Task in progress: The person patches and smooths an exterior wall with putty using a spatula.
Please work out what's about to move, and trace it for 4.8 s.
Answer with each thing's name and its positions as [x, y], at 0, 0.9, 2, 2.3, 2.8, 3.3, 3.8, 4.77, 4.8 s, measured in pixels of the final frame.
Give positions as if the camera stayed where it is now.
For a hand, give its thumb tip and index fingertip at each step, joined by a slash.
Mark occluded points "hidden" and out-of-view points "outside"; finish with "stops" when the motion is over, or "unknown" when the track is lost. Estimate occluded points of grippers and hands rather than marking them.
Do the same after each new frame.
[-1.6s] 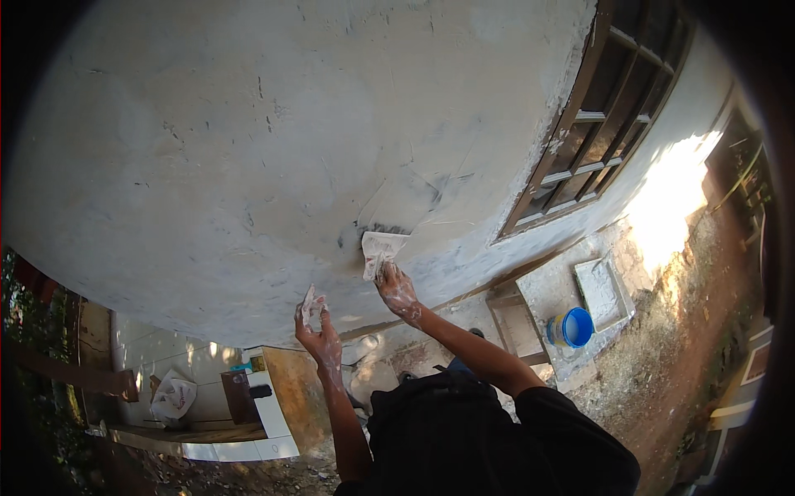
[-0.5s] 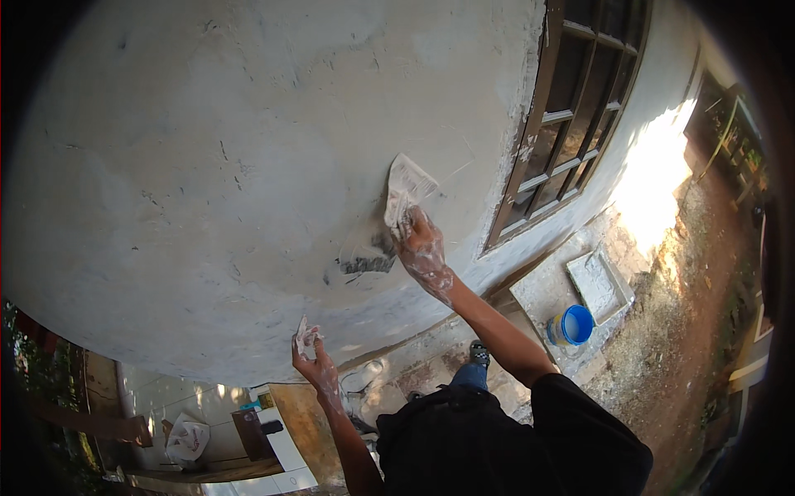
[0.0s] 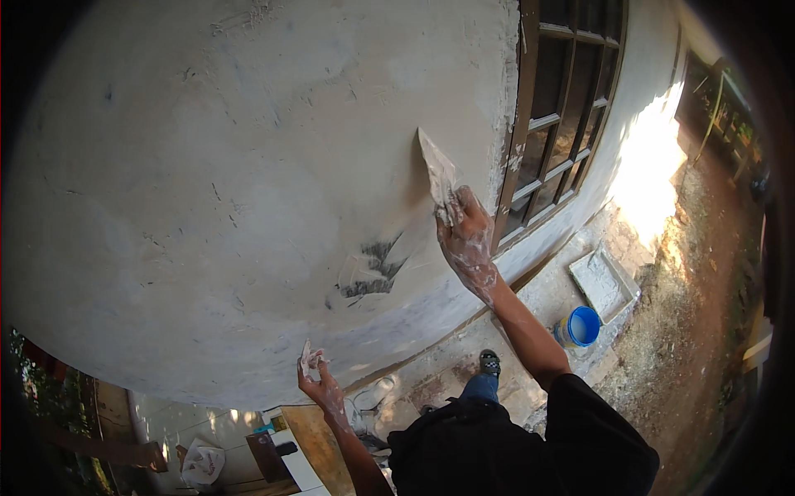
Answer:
wide putty-covered spatula: [439, 171] [379, 282] [434, 176] [420, 225] [374, 212] [452, 191] [496, 185] [420, 239] [401, 250]
small putty-covered scraper: [309, 360] [313, 354] [314, 348] [312, 344] [312, 346] [312, 351] [307, 359] stops
left hand: [322, 362]/[310, 347] [327, 357]/[314, 339] [327, 351]/[316, 332] [324, 352]/[312, 332] [324, 351]/[313, 332] [324, 357]/[314, 337] [318, 363]/[308, 345] [323, 360]/[315, 342] [324, 360]/[315, 342]
right hand: [434, 225]/[437, 211] [395, 311]/[396, 301] [424, 218]/[425, 201] [426, 261]/[428, 241] [381, 258]/[382, 244] [434, 223]/[438, 216] [476, 218]/[480, 205] [405, 268]/[408, 262] [392, 284]/[394, 276]

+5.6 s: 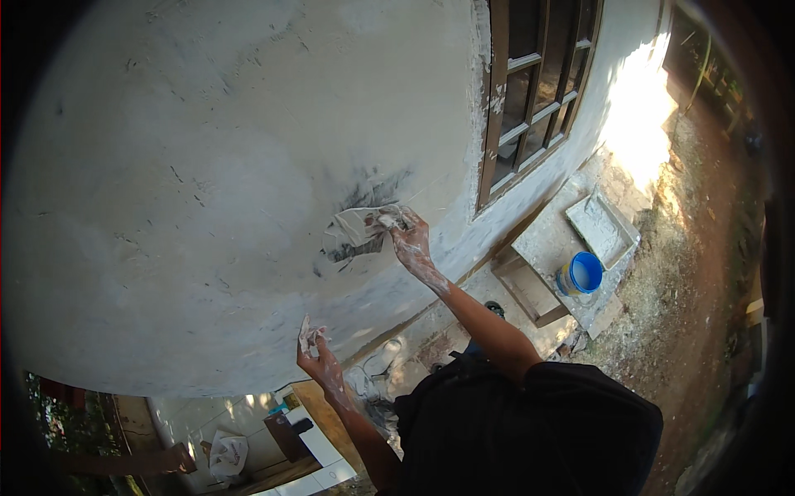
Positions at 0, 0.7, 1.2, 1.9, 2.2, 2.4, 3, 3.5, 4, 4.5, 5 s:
wide putty-covered spatula: [363, 223] [440, 198] [353, 231] [370, 225] [414, 215] [379, 200] [358, 213] [383, 227] [343, 232] [358, 286] [406, 212]
small putty-covered scraper: [308, 335] [313, 330] [313, 342] [323, 330] [320, 333] [320, 336] [318, 335] [319, 338] [316, 355] [320, 366] [327, 347]
left hand: [319, 337]/[308, 320] [323, 332]/[314, 316] [325, 343]/[314, 326] [332, 333]/[322, 316] [331, 332]/[322, 315] [331, 335]/[323, 318] [329, 336]/[320, 320] [330, 340]/[320, 323] [327, 354]/[317, 338] [329, 366]/[318, 351] [338, 349]/[329, 333]
right hand: [390, 227]/[382, 214] [446, 221]/[446, 211] [347, 267]/[345, 253] [363, 262]/[367, 237] [408, 246]/[412, 226] [374, 236]/[379, 219] [377, 226]/[375, 216] [397, 245]/[396, 243] [337, 270]/[337, 252] [384, 294]/[376, 285] [417, 226]/[416, 224]

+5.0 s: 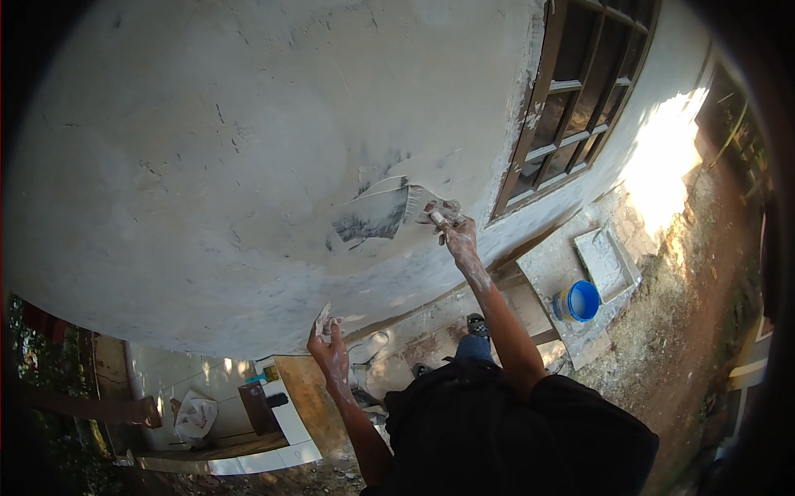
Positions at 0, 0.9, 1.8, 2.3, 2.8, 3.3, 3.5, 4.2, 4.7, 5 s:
wide putty-covered spatula: [427, 206] [367, 217] [419, 226] [395, 233] [385, 208] [375, 262] [353, 254] [359, 238] [340, 279] [387, 233]
small putty-covered scraper: [324, 321] [325, 326] [394, 287] [451, 249] [505, 218] [512, 213] [511, 211] [503, 205] stops
left hand: [335, 325]/[328, 308] [336, 329]/[331, 312] [410, 291]/[397, 272] [401, 262]/[391, 256] [385, 224]/[375, 225] [385, 274]/[377, 272] [378, 259]/[379, 262] [381, 235]/[383, 243] [358, 278]/[361, 283] [408, 241]/[407, 246]
right hand: [436, 221]/[435, 219] [395, 233]/[388, 219] [426, 266]/[427, 248] [446, 269]/[440, 241] [500, 218]/[492, 215] [507, 213]/[501, 212] [506, 212]/[500, 212] [502, 207]/[493, 205] [496, 205]/[490, 205] [495, 210]/[489, 210]

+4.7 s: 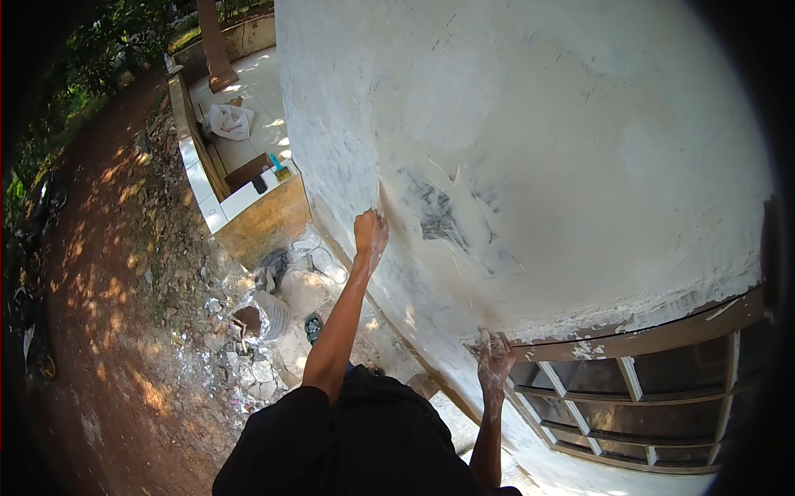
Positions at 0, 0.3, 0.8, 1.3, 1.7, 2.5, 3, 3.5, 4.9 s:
wide putty-covered spatula: [379, 200] [431, 228] [437, 211] [421, 182] [431, 244] [421, 219] [444, 211] [428, 223] [410, 215]
small putty-covered scraper: [486, 341] [484, 341] [481, 345] [479, 349] [483, 355] [480, 364] [474, 364] stops
left hand: [384, 216]/[380, 222] [427, 251]/[423, 253] [443, 237]/[434, 237] [431, 213]/[423, 204] [423, 274]/[421, 258] [401, 230]/[405, 225] [458, 229]/[453, 239] [407, 228]/[409, 222] [415, 226]/[413, 235]
right hand: [487, 336]/[485, 330] [481, 337]/[480, 331] [478, 344]/[478, 334] [477, 347]/[478, 340] [477, 353]/[478, 347] [476, 360]/[475, 354] [470, 361]/[471, 354] stops

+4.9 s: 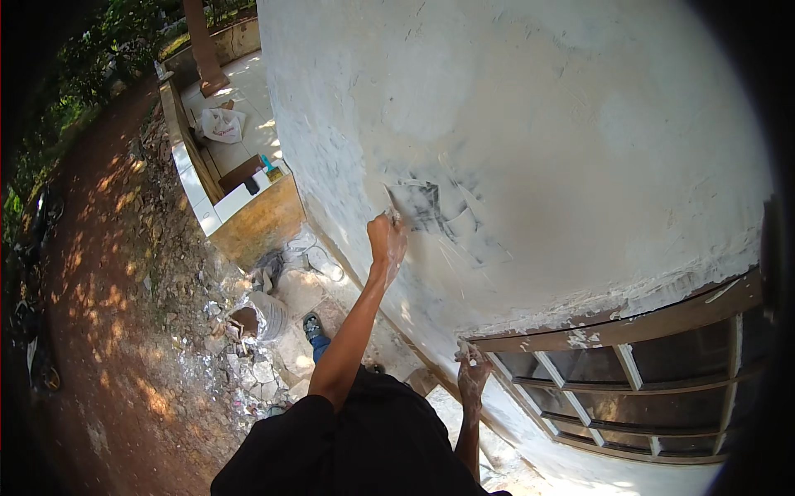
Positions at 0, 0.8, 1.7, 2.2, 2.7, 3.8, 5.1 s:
wide putty-covered spatula: [394, 207] [439, 204] [352, 177] [447, 220] [421, 204] [427, 237] [418, 216]
small putty-covered scraper: [467, 351] [464, 351] [461, 362] [455, 356] [457, 353] [444, 347] [379, 210]
left hand: [400, 218]/[398, 227] [451, 243]/[446, 225] [347, 189]/[345, 180] [446, 264]/[445, 256] [398, 195]/[400, 187] [428, 260]/[425, 247] [387, 219]/[387, 215]
right hand: [462, 349]/[462, 344] [457, 349]/[456, 343] [458, 358]/[457, 353] [452, 352]/[450, 346] [452, 347]/[450, 342] [440, 341]/[438, 338] [410, 233]/[410, 233]

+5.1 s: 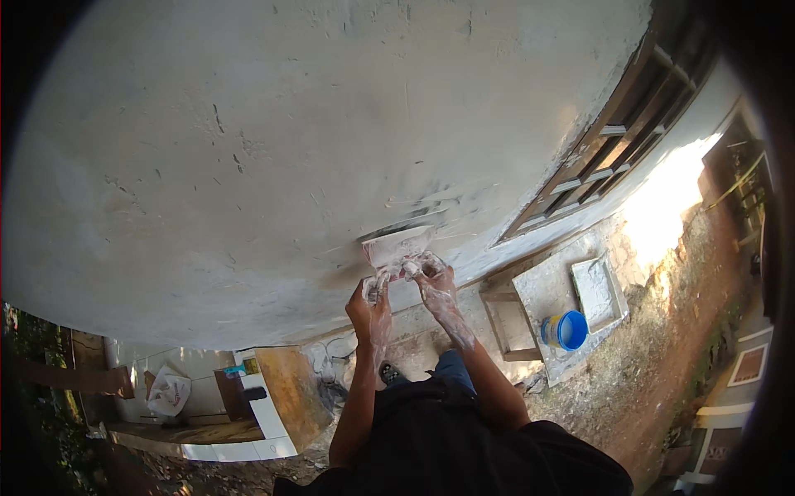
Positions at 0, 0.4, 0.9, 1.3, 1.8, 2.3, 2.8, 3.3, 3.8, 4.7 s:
wide putty-covered spatula: [396, 249] [391, 254] [396, 281] [440, 272] [424, 224] [493, 216] [431, 251] [382, 262] [384, 266] [368, 263]
small putty-covered scraper: [374, 286] [369, 277] [373, 314] [402, 310] [361, 317] [343, 321] [345, 323] [340, 322] [320, 314] [322, 316]
left hand: [388, 283]/[381, 281] [380, 274]/[375, 287] [386, 310]/[388, 315] [410, 310]/[414, 308] [368, 317]/[374, 314] [350, 321]/[355, 319] [350, 321]/[357, 320] [347, 321]/[351, 318] [328, 315]/[332, 310] [330, 318]/[334, 313]
right hand: [412, 265]/[410, 265] [401, 264]/[401, 272] [412, 301]/[409, 298] [445, 295]/[440, 291] [394, 259]/[402, 258] [464, 243]/[470, 240] [406, 282]/[414, 272] [369, 296]/[376, 284] [377, 299]/[381, 288] [371, 298]/[376, 293]

